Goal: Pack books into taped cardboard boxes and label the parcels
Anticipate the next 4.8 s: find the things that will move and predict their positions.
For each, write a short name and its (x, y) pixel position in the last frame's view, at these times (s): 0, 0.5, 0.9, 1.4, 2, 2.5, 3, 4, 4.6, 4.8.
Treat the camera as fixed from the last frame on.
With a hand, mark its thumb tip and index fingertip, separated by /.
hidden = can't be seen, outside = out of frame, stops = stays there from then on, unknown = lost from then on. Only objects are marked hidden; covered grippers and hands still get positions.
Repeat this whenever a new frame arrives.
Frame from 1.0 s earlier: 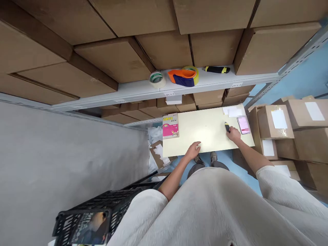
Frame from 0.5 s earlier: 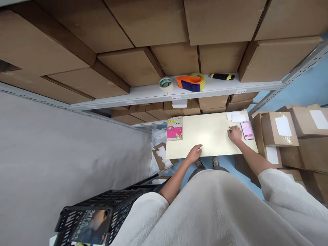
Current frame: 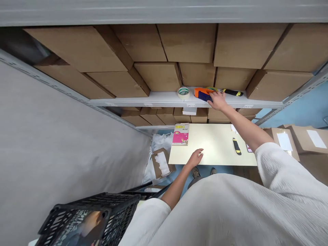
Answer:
orange and blue tape dispenser: (206, 94) (221, 119) (228, 146) (229, 147) (216, 134) (216, 134) (216, 134) hidden hidden hidden
left hand: (163, 155)/(165, 151) (163, 156)/(166, 153) (164, 160)/(167, 156) (164, 160)/(166, 156) (156, 160)/(157, 155) (130, 174)/(130, 168) (116, 176)/(115, 170) (125, 163)/(124, 160) stops
right hand: (168, 101)/(169, 95) (178, 125)/(179, 123) (187, 146)/(188, 145) (186, 149)/(188, 146) (174, 144)/(174, 142) (141, 154)/(141, 152) (125, 154)/(124, 153) (131, 147)/(131, 147) (136, 157)/(136, 158) (137, 159)/(137, 160)

